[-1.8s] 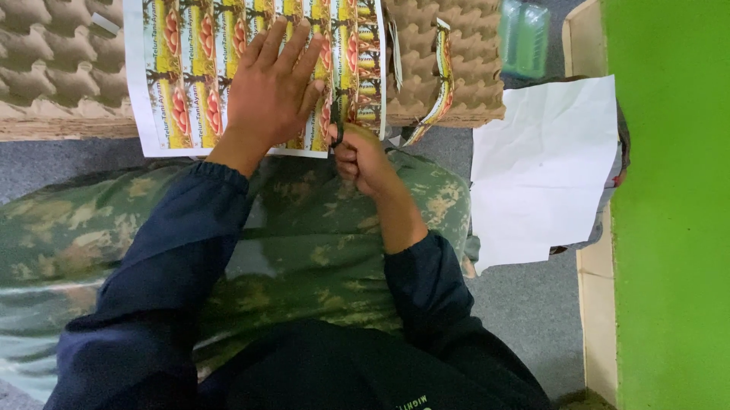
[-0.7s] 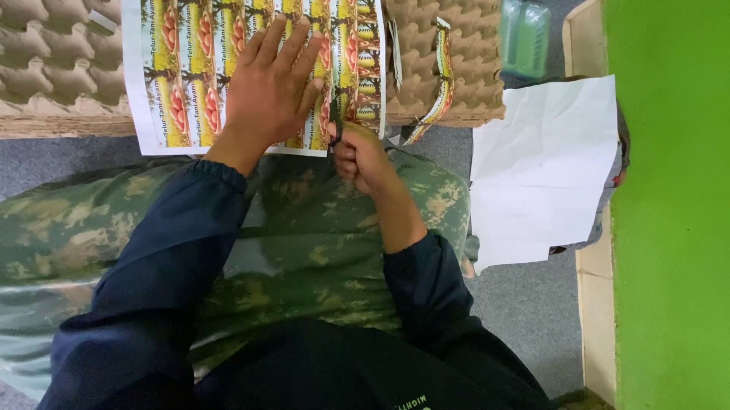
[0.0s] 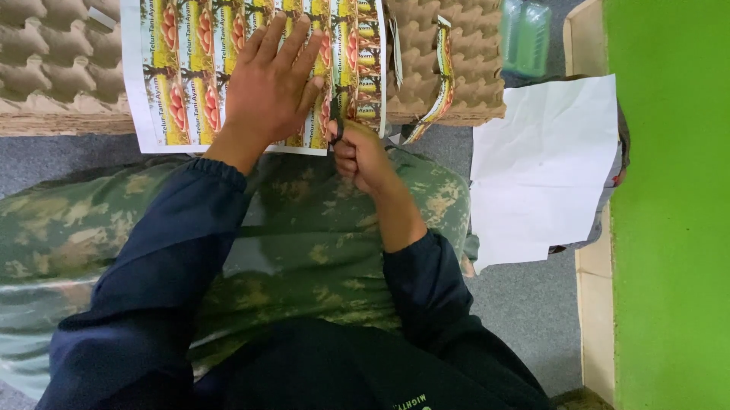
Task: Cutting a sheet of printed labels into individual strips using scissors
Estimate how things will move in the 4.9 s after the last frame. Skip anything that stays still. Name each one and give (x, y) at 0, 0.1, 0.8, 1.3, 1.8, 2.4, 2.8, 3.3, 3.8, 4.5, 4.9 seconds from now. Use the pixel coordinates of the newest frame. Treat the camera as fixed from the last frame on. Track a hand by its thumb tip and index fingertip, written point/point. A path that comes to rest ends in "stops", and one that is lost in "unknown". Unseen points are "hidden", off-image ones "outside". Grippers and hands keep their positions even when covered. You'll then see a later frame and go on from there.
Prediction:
left hand: (324, 82)/(320, 33) (323, 82)/(320, 33) (324, 82)/(320, 33) (324, 82)/(320, 34) (322, 79)/(318, 33) (320, 79)/(318, 32) (322, 82)/(319, 34) (324, 86)/(324, 42) stops
right hand: (331, 122)/(336, 137) (331, 122)/(334, 136) (331, 119)/(344, 136) (330, 119)/(340, 136) (331, 118)/(343, 136) (333, 113)/(354, 135) (335, 115)/(349, 136) (333, 115)/(350, 138) (334, 112)/(347, 137) (329, 114)/(340, 139) (329, 113)/(339, 137)

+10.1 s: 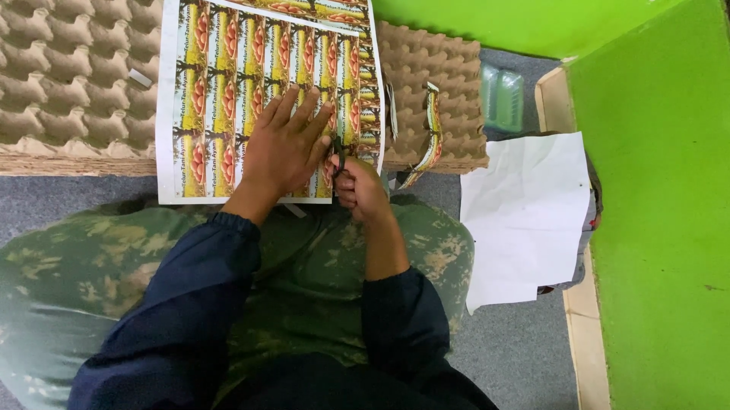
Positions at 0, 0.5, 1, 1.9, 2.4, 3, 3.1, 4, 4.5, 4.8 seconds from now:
left hand: (330, 137)/(329, 107) (330, 137)/(330, 107) (332, 137)/(330, 106) (330, 135)/(330, 107) (329, 138)/(332, 102) (329, 138)/(332, 101) (328, 138)/(332, 102) (325, 112)/(327, 76) (329, 120)/(329, 82) (330, 122)/(330, 84)
right hand: (336, 154)/(332, 170) (336, 154)/(332, 171) (336, 152)/(335, 169) (335, 151)/(333, 169) (335, 152)/(334, 169) (336, 152)/(333, 168) (336, 153)/(334, 167) (336, 156)/(346, 172) (335, 157)/(351, 176) (338, 157)/(338, 171)

